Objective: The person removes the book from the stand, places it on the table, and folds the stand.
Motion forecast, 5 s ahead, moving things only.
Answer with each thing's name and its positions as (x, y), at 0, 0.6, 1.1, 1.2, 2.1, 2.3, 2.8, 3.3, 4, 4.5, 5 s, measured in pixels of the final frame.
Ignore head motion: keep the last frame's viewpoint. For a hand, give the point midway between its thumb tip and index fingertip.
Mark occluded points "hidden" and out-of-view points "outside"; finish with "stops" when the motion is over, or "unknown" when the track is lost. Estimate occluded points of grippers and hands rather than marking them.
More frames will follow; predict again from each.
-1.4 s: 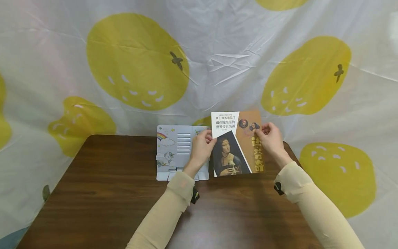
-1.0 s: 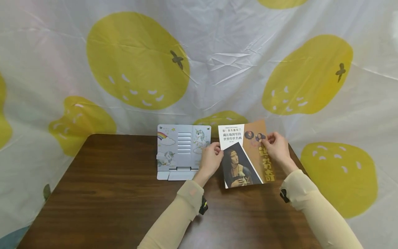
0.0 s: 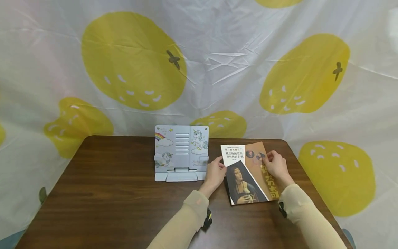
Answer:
art book with portrait cover: (250, 173) (251, 178) (251, 179) stops
left hand: (225, 160) (226, 164) (227, 166) (227, 167) (230, 170) (231, 171) (231, 173) (217, 166) (187, 149) (172, 138) (165, 131)
right hand: (263, 156) (264, 161) (265, 163) (265, 164) (264, 167) (264, 168) (261, 162) (242, 157) (214, 148) (209, 137) (207, 130)

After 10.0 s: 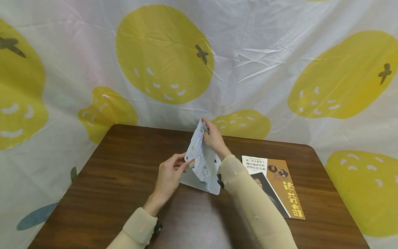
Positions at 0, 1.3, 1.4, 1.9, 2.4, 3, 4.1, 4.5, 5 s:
light blue unicorn book stand: (202, 160) (206, 159) (206, 159) (206, 159) (206, 159) (206, 160) (212, 163) stops
left hand: (192, 157) (197, 160) (196, 161) (196, 163) (193, 157) (198, 157) (201, 158) stops
right hand: (206, 125) (196, 146) (195, 148) (195, 150) (196, 152) (203, 150) (223, 151) (229, 152) (236, 153)

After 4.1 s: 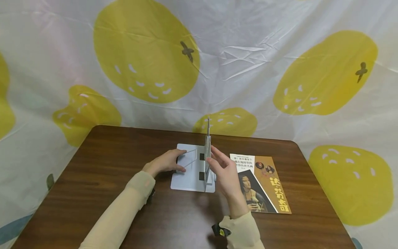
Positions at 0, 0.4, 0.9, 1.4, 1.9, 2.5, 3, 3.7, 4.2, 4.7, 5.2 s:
left hand: (189, 158) (190, 159) (191, 161) (191, 162) (192, 162) (192, 162) (191, 162) (191, 162) (192, 147) (190, 135) (190, 138)
right hand: (211, 151) (218, 151) (225, 152) (227, 153) (226, 153) (221, 152) (212, 151) (204, 152) (195, 152) (189, 154) (185, 156)

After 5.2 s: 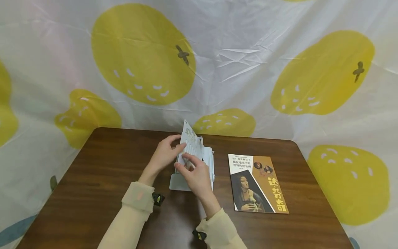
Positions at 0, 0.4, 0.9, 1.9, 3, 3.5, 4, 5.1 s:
light blue unicorn book stand: (192, 158) (192, 157) (191, 159) (189, 161) (185, 164) stops
left hand: (187, 139) (184, 141) (180, 143) (174, 146) (167, 155) (164, 161) (165, 161) (168, 166)
right hand: (182, 157) (186, 160) (200, 159) (213, 162) (215, 171) (215, 172) (215, 172) (215, 166)

